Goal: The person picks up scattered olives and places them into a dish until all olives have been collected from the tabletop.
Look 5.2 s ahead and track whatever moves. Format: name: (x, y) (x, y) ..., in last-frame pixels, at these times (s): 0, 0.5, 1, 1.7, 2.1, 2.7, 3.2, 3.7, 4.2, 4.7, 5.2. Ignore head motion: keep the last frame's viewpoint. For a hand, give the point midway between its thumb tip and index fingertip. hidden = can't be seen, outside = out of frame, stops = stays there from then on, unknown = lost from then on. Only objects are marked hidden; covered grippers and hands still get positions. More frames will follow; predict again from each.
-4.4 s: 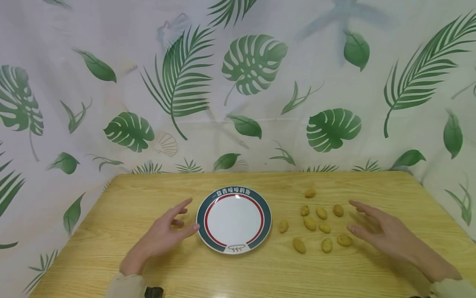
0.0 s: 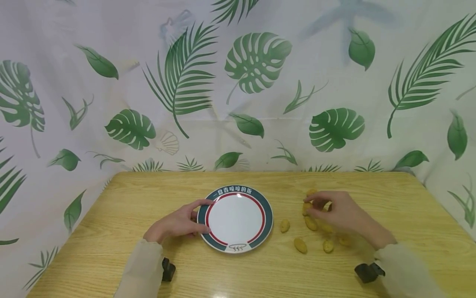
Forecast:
yellow-green olive: (308, 207) (296, 207) (285, 207) (267, 210) (258, 211) (248, 211) (236, 213) (228, 215) (222, 216) stops
right hand: (307, 203) (297, 203) (287, 203) (269, 206) (261, 208) (251, 208) (242, 211) (235, 212) (229, 213) (230, 213) (235, 209)

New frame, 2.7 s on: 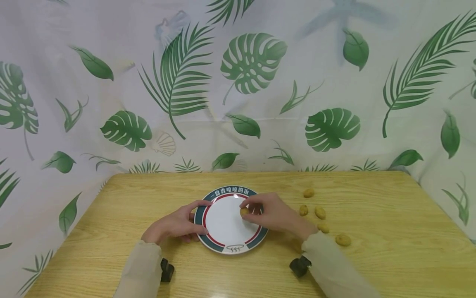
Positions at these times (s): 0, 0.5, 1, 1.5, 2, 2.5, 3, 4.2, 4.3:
yellow-green olive: (245, 212) (234, 214) (225, 216) (219, 217) stops
right hand: (248, 209) (239, 211) (232, 213) (226, 214) (227, 213) (232, 210) (239, 207) (265, 208) (269, 208)

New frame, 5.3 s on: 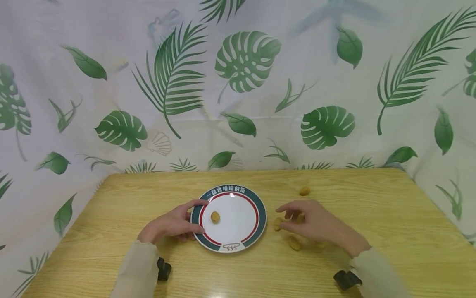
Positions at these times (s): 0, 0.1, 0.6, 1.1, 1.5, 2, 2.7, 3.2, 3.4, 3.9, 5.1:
yellow-green olive: (294, 243) (294, 243) (294, 243) (294, 243) (294, 243) (292, 242) (291, 241) (287, 236) (283, 234) (275, 231) (245, 225)
right hand: (283, 213) (284, 214) (295, 222) (297, 231) (294, 233) (292, 235) (291, 233) (287, 228) (285, 227) (277, 224) (249, 220)

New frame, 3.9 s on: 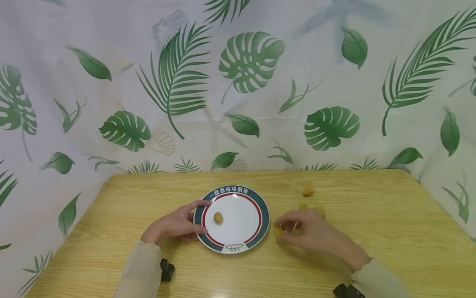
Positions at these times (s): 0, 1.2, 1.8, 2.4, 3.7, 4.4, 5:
yellow-green olive: (278, 232) (248, 226) (236, 226) (229, 227) stops
right hand: (280, 225) (252, 221) (241, 222) (236, 223) (240, 219) (256, 209) (269, 206)

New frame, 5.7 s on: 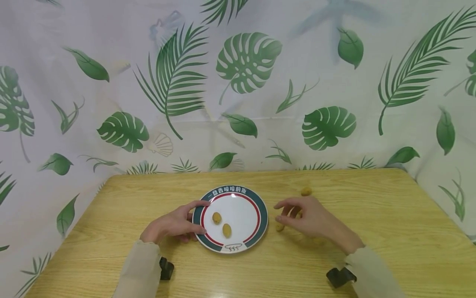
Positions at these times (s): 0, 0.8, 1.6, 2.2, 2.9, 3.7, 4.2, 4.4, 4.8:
yellow-green olive: (280, 226) (280, 226) (279, 224) (280, 225) (279, 225) (279, 219) (268, 214) (264, 214) (256, 215)
right hand: (280, 209) (283, 216) (281, 219) (283, 219) (281, 220) (281, 214) (272, 211) (268, 212) (260, 212)

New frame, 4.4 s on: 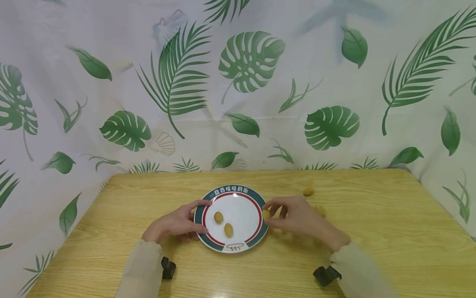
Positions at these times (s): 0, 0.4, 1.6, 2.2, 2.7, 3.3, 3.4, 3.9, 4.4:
yellow-green olive: (266, 214) (258, 215) (244, 223) stops
right hand: (270, 212) (262, 212) (249, 219) (248, 220) (254, 216) (268, 210) (271, 209) (286, 205) (299, 206)

